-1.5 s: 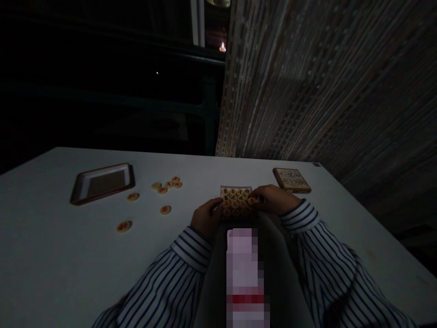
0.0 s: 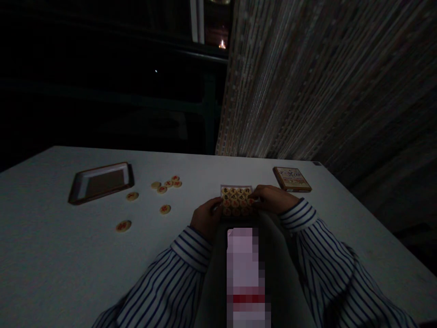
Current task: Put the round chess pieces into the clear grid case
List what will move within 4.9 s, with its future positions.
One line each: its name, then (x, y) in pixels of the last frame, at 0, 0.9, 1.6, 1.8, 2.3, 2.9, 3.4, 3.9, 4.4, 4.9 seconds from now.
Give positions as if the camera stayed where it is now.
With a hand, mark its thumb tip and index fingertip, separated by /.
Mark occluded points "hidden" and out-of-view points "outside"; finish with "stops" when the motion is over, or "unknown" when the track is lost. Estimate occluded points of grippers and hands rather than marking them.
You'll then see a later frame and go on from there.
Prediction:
left hand: (222, 206)/(224, 199) (223, 206)/(225, 200) (222, 206)/(225, 200) (222, 206)/(226, 200) (222, 206)/(225, 200) (222, 207)/(225, 200) (222, 205)/(224, 200) (220, 205)/(221, 202) (219, 202)/(220, 201) (191, 185)/(192, 182)
right hand: (254, 205)/(249, 200) (255, 204)/(250, 201) (256, 204)/(251, 200) (256, 204)/(250, 201) (250, 201)/(245, 198) (247, 204)/(244, 203) (252, 190)/(245, 188) (254, 187)/(248, 184) (253, 187)/(246, 184) (246, 177)/(240, 175)

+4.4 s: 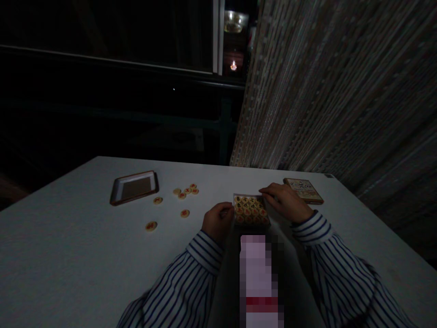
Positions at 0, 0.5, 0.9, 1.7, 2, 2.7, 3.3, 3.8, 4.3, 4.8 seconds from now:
round wooden chess piece with red character: (193, 187) (193, 187) (193, 187) (193, 187) (193, 187) (193, 186) (192, 186) (191, 183) (192, 179) (198, 178)
left hand: (234, 209)/(235, 208) (211, 191)/(211, 189) (189, 173)/(189, 171) (184, 182)/(189, 179) (187, 183)/(191, 180) (188, 185)/(192, 181) (187, 183)/(191, 178) (186, 179)/(189, 174) (187, 175)/(189, 169) (196, 176)/(196, 168)
right hand: (265, 196)/(259, 192) (259, 186)/(253, 184) (240, 177)/(235, 176) (208, 182)/(207, 182) (199, 186)/(198, 185) (195, 189)/(193, 184) (194, 189)/(192, 186) (192, 186)/(191, 184) (191, 182)/(193, 178) (198, 181)/(199, 177)

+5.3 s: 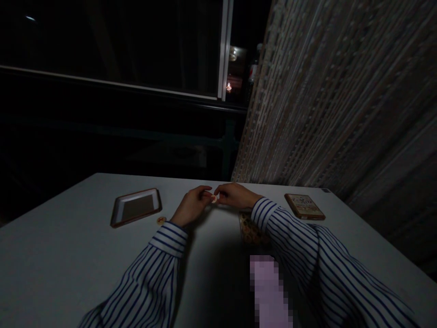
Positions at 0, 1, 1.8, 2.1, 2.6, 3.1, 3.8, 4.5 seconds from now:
round wooden chess piece with red character: (215, 198) (234, 204) (247, 207) (252, 208) (257, 211) (262, 211) (268, 212) (269, 219)
left hand: (215, 197)/(213, 189) (232, 202)/(227, 197) (244, 208)/(242, 204) (250, 208)/(248, 205) (251, 212)/(249, 209) (246, 219)/(245, 215) (245, 223)/(246, 218) (244, 224)/(245, 219)
right hand: (216, 203)/(214, 197) (237, 208)/(232, 202) (249, 213)/(242, 203) (254, 214)/(247, 205) (258, 216)/(252, 209) (264, 216)/(259, 209) (271, 217)/(266, 212) (271, 223)/(267, 219)

